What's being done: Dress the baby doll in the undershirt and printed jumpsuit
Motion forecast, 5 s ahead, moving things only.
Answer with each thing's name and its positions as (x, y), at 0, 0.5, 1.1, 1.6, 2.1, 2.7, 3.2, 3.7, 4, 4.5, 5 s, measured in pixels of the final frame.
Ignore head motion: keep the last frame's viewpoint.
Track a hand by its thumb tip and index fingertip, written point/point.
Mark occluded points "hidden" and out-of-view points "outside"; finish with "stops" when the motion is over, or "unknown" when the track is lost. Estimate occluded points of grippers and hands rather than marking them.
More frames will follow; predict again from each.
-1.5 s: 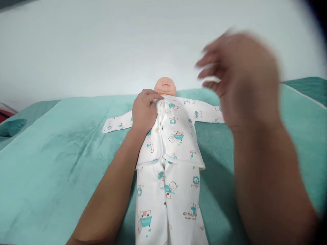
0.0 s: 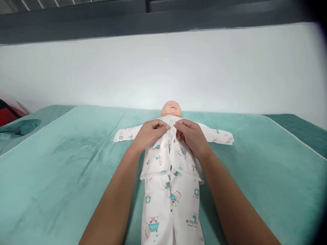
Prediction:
left hand: (169, 126)/(168, 131) (173, 126)/(172, 128) (174, 126)/(174, 128) (173, 126)/(173, 128) (172, 129)/(173, 131) (171, 132)/(172, 130) (170, 134)/(170, 133) (169, 145)/(159, 150) (169, 148)/(163, 153) (178, 139)/(175, 141) (177, 139)/(173, 143)
right hand: (175, 125)/(177, 132) (176, 127)/(178, 131) (178, 126)/(179, 130) (176, 132)/(176, 128) (175, 135)/(174, 129) (174, 136)/(174, 129) (176, 131)/(174, 130) (170, 143)/(183, 150) (175, 152)/(185, 157) (182, 138)/(189, 147) (178, 137)/(182, 152)

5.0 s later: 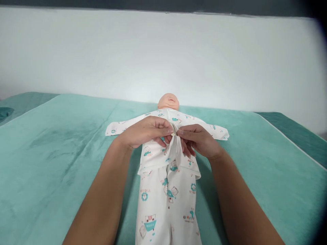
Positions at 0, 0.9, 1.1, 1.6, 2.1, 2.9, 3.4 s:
left hand: (177, 133)/(172, 138) (174, 139)/(166, 145) (172, 138)/(166, 146) (168, 141)/(164, 147) (168, 143)/(162, 144) (167, 140)/(164, 142) (167, 142)/(165, 147)
right hand: (177, 131)/(181, 147) (171, 142)/(174, 141) (171, 142)/(174, 140) (171, 145)/(176, 140) (172, 145)/(179, 141) (173, 144)/(179, 139) (176, 138)/(182, 136)

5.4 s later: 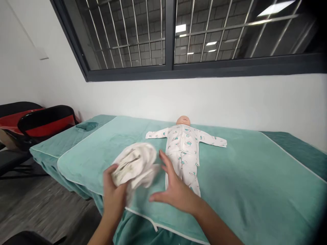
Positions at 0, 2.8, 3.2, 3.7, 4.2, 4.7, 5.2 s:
cream printed baby clothes bundle: (135, 167) (224, 149) stops
left hand: (127, 175)/(118, 165) (181, 125)/(183, 123) (181, 126)/(184, 122) (181, 125)/(185, 122) (181, 125)/(184, 123) (181, 125)/(184, 123) (180, 126)/(184, 126)
right hand: (154, 201)/(163, 152) (190, 123)/(188, 122) (187, 128)/(185, 124) (185, 128)/(184, 122) (186, 128)/(185, 122) (186, 128)/(185, 122) (191, 128)/(186, 121)

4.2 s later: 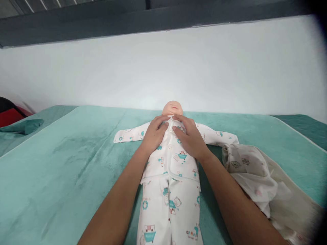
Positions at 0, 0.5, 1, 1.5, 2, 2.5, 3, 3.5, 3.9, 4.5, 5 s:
left hand: (167, 123)/(172, 118) (168, 122)/(173, 117) (166, 125)/(173, 123) (167, 130)/(172, 127) (168, 130)/(172, 130) (168, 132)/(173, 130) (169, 134)/(174, 129) (169, 132)/(172, 131) (168, 129)/(169, 133) stops
right hand: (176, 127)/(173, 116) (176, 127)/(173, 116) (184, 127)/(176, 116) (180, 129)/(169, 123) (177, 132)/(169, 129) (177, 130)/(170, 135) (176, 130)/(169, 129) (177, 131)/(167, 127) (180, 130)/(174, 130) (180, 130)/(174, 132) (182, 132)/(170, 132)

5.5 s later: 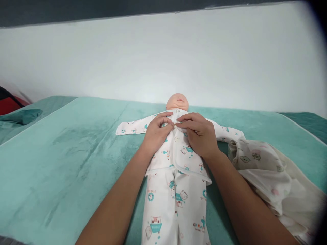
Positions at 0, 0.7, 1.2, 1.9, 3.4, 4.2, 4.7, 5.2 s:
left hand: (172, 125)/(175, 128) (172, 124)/(174, 127) (173, 123)/(175, 126) (172, 121)/(175, 124) (175, 122)/(175, 126) (177, 127)/(180, 133) (180, 136)/(180, 141) (181, 135)/(180, 141)
right hand: (190, 125)/(176, 128) (184, 126)/(175, 126) (179, 125)/(174, 126) (179, 125)/(176, 125) (179, 126)/(179, 123) (186, 133)/(184, 135) (179, 142)/(183, 145) (179, 142)/(187, 152)

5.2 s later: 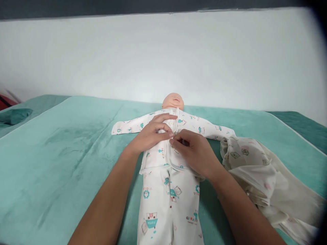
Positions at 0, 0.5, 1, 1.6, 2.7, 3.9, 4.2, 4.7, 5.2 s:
left hand: (175, 134)/(174, 139) (174, 134)/(174, 140) (175, 134)/(174, 141) (174, 131)/(174, 139) (152, 124)/(152, 118) (152, 120)/(156, 112) (146, 119)/(149, 114) (140, 123)/(147, 116) (148, 126)/(152, 116)
right hand: (173, 140)/(181, 149) (178, 141)/(182, 149) (176, 141)/(183, 149) (175, 138)/(183, 145) (197, 133)/(202, 140) (192, 124)/(185, 115) (196, 122)/(189, 117) (208, 122)/(200, 117) (196, 126)/(189, 116)

